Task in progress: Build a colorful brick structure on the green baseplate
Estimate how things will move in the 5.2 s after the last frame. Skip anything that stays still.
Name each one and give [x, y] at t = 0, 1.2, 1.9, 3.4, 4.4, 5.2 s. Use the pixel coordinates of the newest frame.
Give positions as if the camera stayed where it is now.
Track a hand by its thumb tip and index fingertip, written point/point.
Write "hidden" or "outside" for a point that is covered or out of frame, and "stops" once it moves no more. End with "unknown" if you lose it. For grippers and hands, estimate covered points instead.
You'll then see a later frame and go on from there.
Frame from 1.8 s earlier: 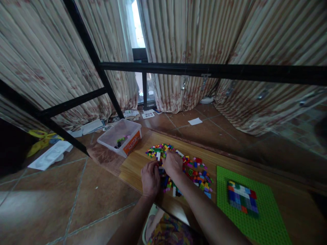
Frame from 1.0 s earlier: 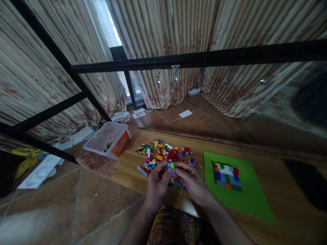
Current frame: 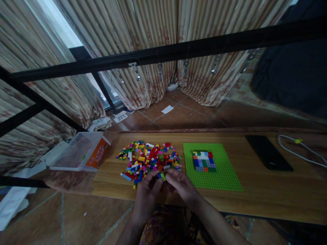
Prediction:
small lime green brick: [163, 176] [162, 162] hidden hidden hidden hidden
small blue brick: [159, 176] [156, 179] [152, 172] hidden hidden hidden
tiny yellow brick: hidden hidden hidden [128, 145] hidden [222, 165]
left hand: [164, 179]/[163, 174] [155, 179]/[156, 174] [154, 175]/[156, 167] [128, 154]/[133, 148] [118, 167]/[119, 162] [121, 166]/[121, 162]
right hand: [165, 175]/[162, 177] [167, 166]/[161, 161] [168, 163]/[162, 160] [139, 152]/[134, 153] [130, 143]/[128, 145] [223, 167]/[220, 165]

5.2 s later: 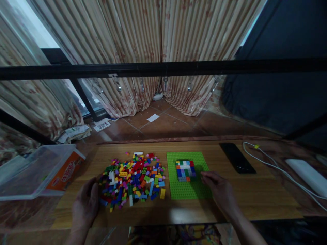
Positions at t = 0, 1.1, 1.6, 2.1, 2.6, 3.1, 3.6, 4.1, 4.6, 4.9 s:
small yellow brick: hidden hidden hidden hidden hidden hidden hidden hidden [167, 180] [176, 183]
tiny yellow brick: [202, 174] [193, 168] hidden hidden hidden hidden hidden hidden hidden hidden
right hand: [203, 176]/[201, 174] [193, 167]/[199, 155] [196, 165]/[198, 162] [193, 166]/[194, 167] [193, 167]/[194, 169] [199, 167]/[199, 172] [170, 183]/[166, 182] [159, 178]/[157, 175] [170, 182]/[167, 175] [177, 188]/[176, 181]

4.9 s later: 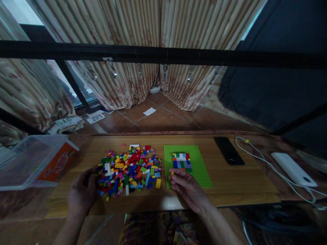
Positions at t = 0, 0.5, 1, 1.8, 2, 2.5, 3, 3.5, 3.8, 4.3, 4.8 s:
small yellow brick: [172, 173] [201, 163] [197, 163] [190, 160] [190, 160] hidden hidden hidden hidden [188, 154] [187, 160]
right hand: [173, 177]/[172, 171] [199, 165]/[197, 162] [198, 164]/[196, 161] [193, 161]/[191, 162] [193, 163]/[192, 163] [189, 161]/[190, 164] [190, 160]/[189, 163] [188, 160]/[191, 163] [193, 154]/[194, 156] [188, 156]/[190, 157] [191, 156]/[193, 157]

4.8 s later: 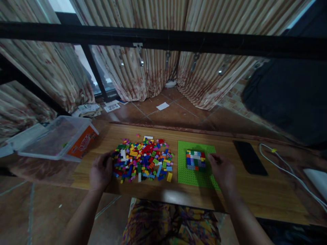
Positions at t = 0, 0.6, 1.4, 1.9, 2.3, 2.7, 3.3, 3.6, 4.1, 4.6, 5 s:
right hand: [207, 155]/[207, 157] [175, 165]/[171, 164] [168, 171]/[163, 173] [167, 169]/[164, 173] [209, 167]/[206, 166] [208, 161]/[205, 160] [208, 160]/[206, 159] [206, 158]/[205, 158] [204, 158]/[204, 159] [208, 162]/[207, 163] [181, 173]/[179, 172]

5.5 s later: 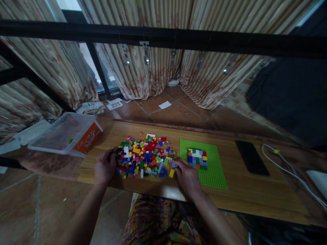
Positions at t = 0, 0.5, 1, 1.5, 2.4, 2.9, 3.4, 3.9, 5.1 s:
right hand: [178, 168]/[172, 164] [176, 168]/[172, 164] [168, 166]/[164, 164] [156, 163]/[152, 163] [154, 161]/[151, 157] [149, 165]/[145, 166] [138, 172]/[133, 170] [127, 179]/[122, 176] [150, 154]/[150, 153]

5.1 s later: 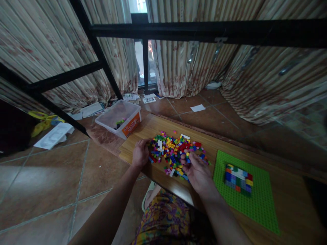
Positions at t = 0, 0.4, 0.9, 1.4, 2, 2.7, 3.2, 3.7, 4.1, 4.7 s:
small green brick: hidden hidden hidden hidden hidden hidden [187, 152] [201, 167] [204, 185] [212, 189]
left hand: [146, 146]/[151, 142] [147, 145]/[151, 142] [147, 145]/[151, 142] [147, 145]/[151, 142] [147, 146]/[151, 142] [148, 146]/[151, 141] [148, 145]/[151, 141] [150, 147]/[148, 142] [202, 182]/[200, 181] [213, 189]/[208, 188]
right hand: [190, 154]/[187, 153] [189, 159]/[187, 155] [191, 155]/[192, 154] [191, 153]/[189, 151] [189, 151]/[185, 148] [177, 142]/[172, 139] [188, 156]/[186, 147] [198, 169]/[197, 163] [203, 188]/[205, 183] [222, 192]/[217, 186]

